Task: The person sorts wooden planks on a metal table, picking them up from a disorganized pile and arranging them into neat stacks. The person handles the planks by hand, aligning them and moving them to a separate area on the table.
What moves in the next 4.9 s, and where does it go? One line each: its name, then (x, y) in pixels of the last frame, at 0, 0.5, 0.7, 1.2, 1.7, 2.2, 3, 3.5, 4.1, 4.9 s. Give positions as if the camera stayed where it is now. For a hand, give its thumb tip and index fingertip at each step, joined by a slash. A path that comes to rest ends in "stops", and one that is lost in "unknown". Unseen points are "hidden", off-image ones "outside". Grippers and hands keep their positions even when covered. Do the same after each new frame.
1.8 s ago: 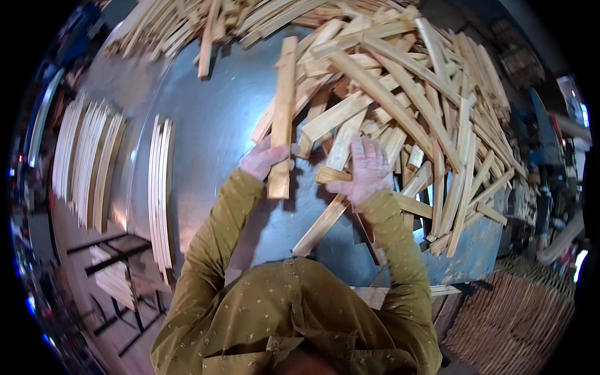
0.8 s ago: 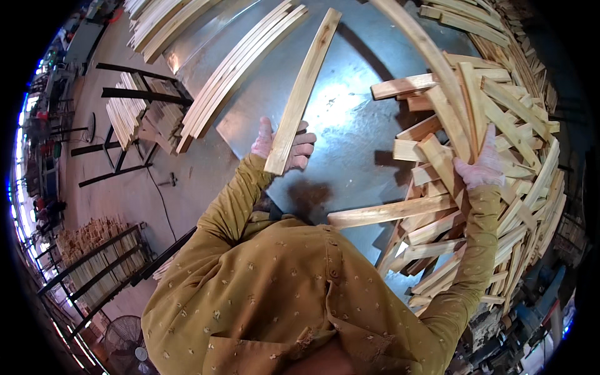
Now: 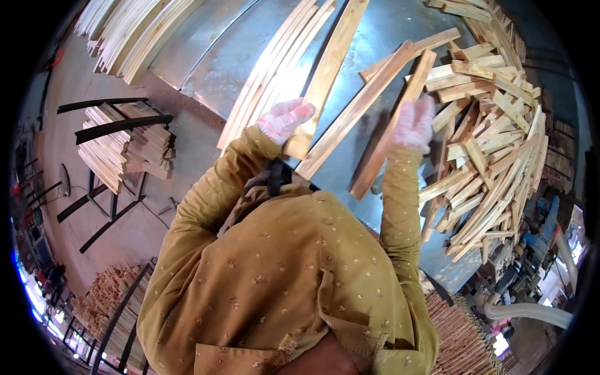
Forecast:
wooden plank with knot: (328, 75) (299, 76) (293, 57) (371, 106) (351, 93) (394, 160) (354, 92) (400, 33) (380, 83) hidden
long pale wooden plank: (356, 111) (356, 111) (356, 111) (430, 81) (423, 318) (415, 285) hidden hidden hidden hidden
orange-tinted wooden plank: (394, 122) (380, 137) (380, 137) (380, 137) (380, 137) (380, 137) (380, 137) (427, 125) (381, 99) (333, 58)
tan wooden plank: (410, 54) (410, 54) (410, 54) (410, 54) (410, 54) (410, 54) (410, 54) (433, 49) (350, 90) (311, 62)
left hand: (315, 108)/(323, 107) (266, 48)/(274, 7) (238, 76)/(231, 64) (378, 95)/(367, 75) (361, 111)/(352, 90) (433, 150)/(427, 134) (350, 86)/(358, 96) (379, 75)/(369, 44) (334, 107)/(329, 121) (342, 114)/(331, 82)
right hand: (405, 101)/(420, 96) (330, 105)/(328, 85) (388, 79)/(400, 60) (352, 165)/(366, 148) (401, 304)/(399, 306) (403, 278)/(399, 278) (436, 165)/(461, 152) (418, 127)/(427, 116) (363, 103)/(377, 91) (344, 67)/(347, 66)

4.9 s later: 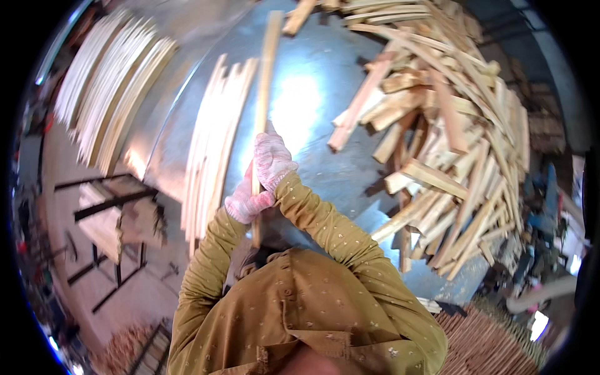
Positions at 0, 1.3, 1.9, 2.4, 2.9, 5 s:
orange-tinted wooden plank: (262, 122) (158, 139) stops
yellowish wooden plank: hidden (342, 69) (310, 143) (275, 147) (231, 146) hidden
pinkish wooden plank: hidden (386, 158) (330, 135) (285, 150) (266, 162) (444, 319)
left hand: (257, 186)/(249, 155) (341, 128)/(315, 95) (308, 183)/(304, 172) (277, 204)/(262, 192) (241, 215)/(241, 208) (418, 235)/(412, 222)
right hand: (256, 138)/(268, 131) (385, 186)/(375, 169) (319, 155)/(328, 153) (269, 175)/(279, 160) (250, 179)/(278, 156) (450, 309)/(454, 306)

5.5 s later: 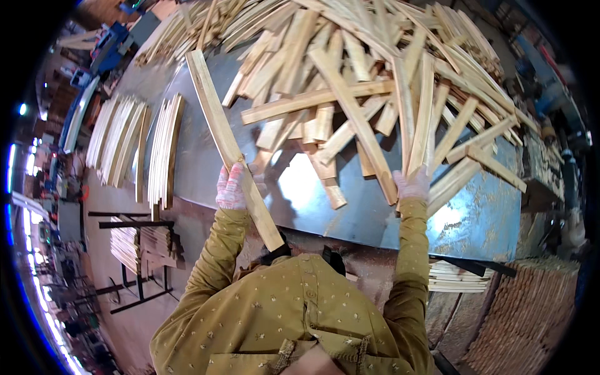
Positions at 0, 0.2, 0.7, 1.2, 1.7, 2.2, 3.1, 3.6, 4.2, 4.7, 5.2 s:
wide pale wooden plank: (232, 152) (202, 148) (171, 139) (171, 148) (171, 148) (171, 148) (171, 148) hidden hidden hidden hidden
light wooden plank: (404, 117) (412, 112) (290, 69) (213, 146) (152, 137) (153, 136) (145, 152) stops
golden wooden plank: (423, 117) (426, 116) (276, 54) (217, 129) (181, 143) (167, 143) (167, 143) (167, 143) (167, 143) hidden hidden
cream wooden plank: hidden hidden hidden hidden hidden (249, 63) (194, 141) (175, 149) (184, 135) (162, 134) (162, 134)
beige wooden plank: hidden hidden hidden hidden hidden (300, 52) (227, 99) (179, 148) (188, 131) (162, 131) (162, 131)
reddish wooden plank: hidden hidden hidden hidden hidden hidden hidden hidden (233, 63) (222, 80) (207, 143)
left hand: (243, 162)/(245, 156) (207, 158)/(209, 155) (190, 157)/(176, 147) (214, 165)/(223, 163) (150, 173)/(147, 169) (151, 171)/(140, 162) (197, 154)/(200, 157) (167, 168)/(152, 161) (206, 177)/(195, 159) (187, 164)/(178, 149) (197, 165)/(212, 170)
right hand: (404, 176)/(431, 168) (400, 176)/(430, 168) (280, 173)/(313, 146) (228, 155)/(233, 156) (191, 179)/(202, 171) (269, 86)/(276, 76) (229, 114)/(240, 89) (186, 153)/(187, 146) (255, 81)/(269, 70) (234, 117)/(246, 107) (263, 75)/(280, 62)

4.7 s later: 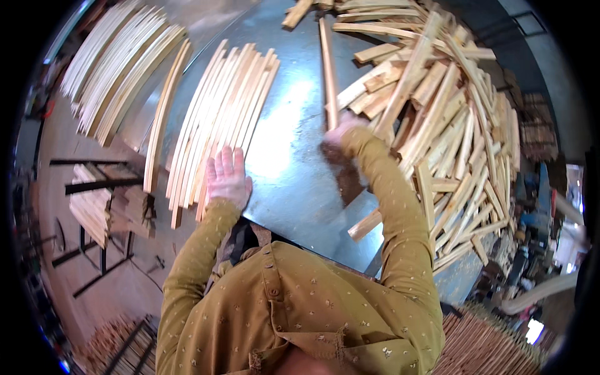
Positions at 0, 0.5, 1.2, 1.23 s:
reddish wooden plank: (329, 75) (281, 150) (264, 122) (261, 122)
broad grained wooden plank: (411, 75) (403, 61) (345, 79) (342, 82)
left hand: (247, 172)/(239, 145) (268, 182)/(274, 185) (247, 172)/(237, 148) (246, 170)/(236, 146)
right hand: (330, 136)/(342, 126) (378, 103)/(401, 104) (318, 160)/(349, 142) (316, 162)/(347, 143)

